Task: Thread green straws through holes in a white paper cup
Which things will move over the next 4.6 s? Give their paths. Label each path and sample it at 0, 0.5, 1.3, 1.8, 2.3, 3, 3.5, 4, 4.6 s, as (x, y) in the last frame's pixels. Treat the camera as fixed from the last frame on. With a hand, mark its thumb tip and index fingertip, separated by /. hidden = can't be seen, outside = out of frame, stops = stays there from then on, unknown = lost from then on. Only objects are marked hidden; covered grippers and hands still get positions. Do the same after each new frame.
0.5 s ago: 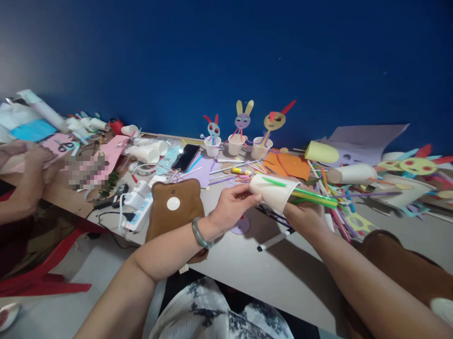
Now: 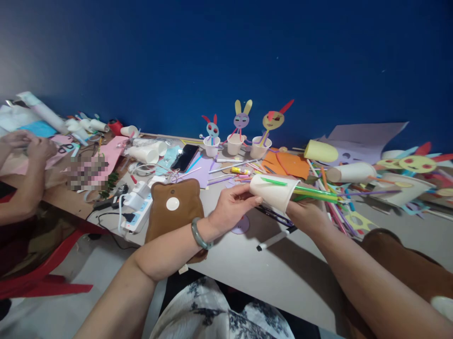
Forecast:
white paper cup: (273, 191) (288, 192) (283, 194) (275, 190) (269, 199) (269, 208) (259, 210) stops
green and yellow straw bundle: (310, 194) (299, 177) (301, 180) (303, 181) (288, 188) (267, 188) (262, 196) (266, 194) (267, 199)
left hand: (267, 198)/(266, 188) (258, 192)/(258, 184) (257, 195)/(260, 192) (255, 191)/(254, 188) (257, 194)/(255, 174) (264, 204)/(262, 191) (270, 223)/(267, 191) (271, 217)/(268, 189) (269, 225)/(268, 196)
right hand: (247, 196)/(244, 189) (279, 188)/(270, 180) unknown

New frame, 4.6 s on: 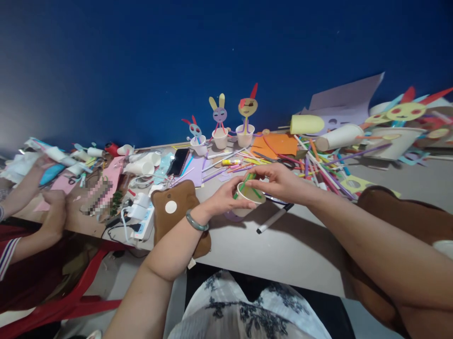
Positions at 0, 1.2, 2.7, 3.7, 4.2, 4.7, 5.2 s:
white paper cup: (248, 197) (235, 184) (236, 190) (235, 191) (245, 192) stops
green and yellow straw bundle: (249, 183) (233, 164) (226, 173) (226, 173) (226, 174) (232, 177) (231, 177)
left hand: (257, 206)/(255, 181) (245, 183)/(234, 167) (225, 174)/(227, 160) (228, 173)/(218, 165) (234, 176)/(218, 168) (239, 180)/(224, 172) (235, 179)/(225, 171)
right hand: (245, 183)/(246, 186) (248, 169)/(248, 170) (247, 182)/(248, 184) (243, 182)/(247, 187) (246, 182)/(252, 185) stops

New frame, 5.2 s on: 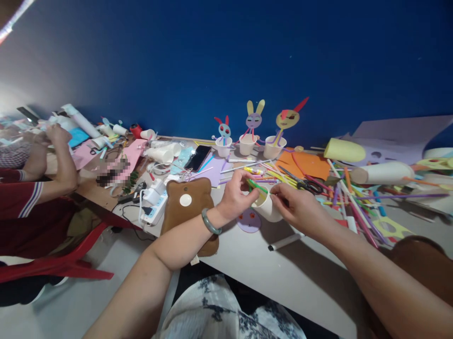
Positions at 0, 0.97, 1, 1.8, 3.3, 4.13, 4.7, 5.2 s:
white paper cup: (268, 204) (267, 196) (267, 196) (273, 185) (261, 194) (271, 209) (274, 207) (270, 208)
green and yellow straw bundle: (256, 186) (263, 175) (263, 175) (273, 168) (265, 173) (276, 190) stops
left hand: (260, 190)/(252, 179) (256, 172)/(253, 175) (256, 171)/(253, 176) (258, 186)/(257, 183) (271, 194)/(263, 171) (288, 223)/(279, 193) (288, 227)/(280, 197) (289, 222)/(277, 203)
right hand: (272, 197)/(273, 198) (278, 188)/(278, 188) (279, 188)/(279, 187) (285, 182)/(286, 181) (280, 187)/(283, 188) (274, 193)/(281, 204) (275, 192)/(272, 196) (277, 195)/(279, 203)

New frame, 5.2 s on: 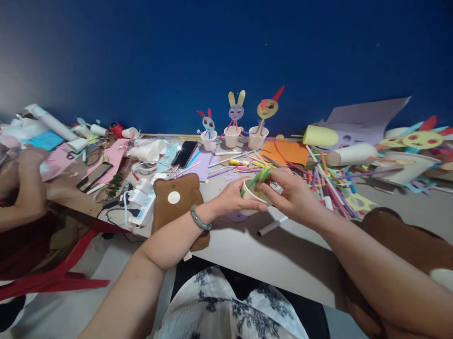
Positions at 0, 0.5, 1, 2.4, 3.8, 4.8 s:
white paper cup: (254, 196) (259, 195) (254, 186) (243, 187) stops
green and yellow straw bundle: (260, 177) (267, 177) (259, 165) (233, 166) (241, 167) (240, 171)
left hand: (271, 208)/(261, 191) (273, 213)/(264, 192) (265, 196)/(259, 174) (258, 187)/(251, 171) (254, 193)/(254, 170) (246, 176)/(239, 172)
right hand: (259, 183)/(261, 190) (255, 179)/(258, 184) (258, 175)/(261, 171) (253, 180)/(251, 181) stops

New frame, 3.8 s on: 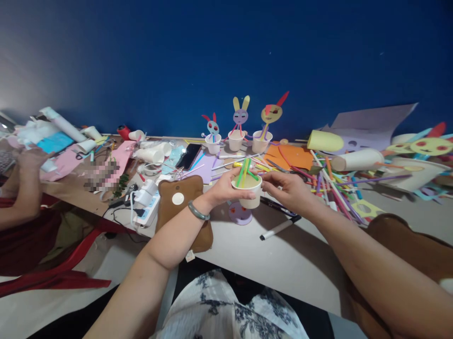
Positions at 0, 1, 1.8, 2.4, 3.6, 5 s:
white paper cup: (248, 190) (248, 187) (246, 195) (245, 196) (249, 191) (258, 179)
green and yellow straw bundle: (245, 170) (244, 174) (242, 174) (243, 174) (245, 177) (282, 169)
left hand: (258, 196)/(258, 174) (250, 179)/(243, 175) (250, 175)/(242, 173) (248, 175)/(241, 172) (250, 180)/(245, 175) (257, 194)/(252, 162)
right hand: (260, 183)/(257, 184) (259, 182)/(255, 183) (257, 188)/(258, 192) (256, 190)/(258, 194) (254, 182)/(259, 189) (260, 175)/(264, 183)

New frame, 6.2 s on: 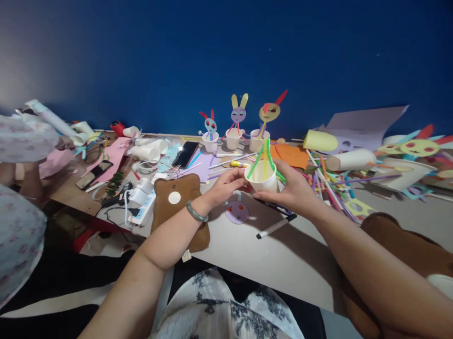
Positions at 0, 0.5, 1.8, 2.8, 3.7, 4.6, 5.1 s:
white paper cup: (262, 179) (266, 176) (271, 185) (256, 190) (257, 178) (265, 191) (266, 190)
green and yellow straw bundle: (265, 158) (264, 156) (284, 174) (262, 177) (272, 167) (298, 194) (294, 194)
left hand: (253, 179)/(249, 181) (245, 181)/(243, 183) (259, 209)/(255, 171) (250, 177)/(262, 177) (242, 165)/(250, 168) (254, 182)/(257, 177) (254, 181)/(258, 175)
right hand: (252, 192)/(258, 163) (254, 183)/(262, 164) (255, 201)/(264, 170) (254, 200)/(254, 175) (272, 187)/(277, 186) (278, 188)/(265, 173) (274, 188)/(264, 181)

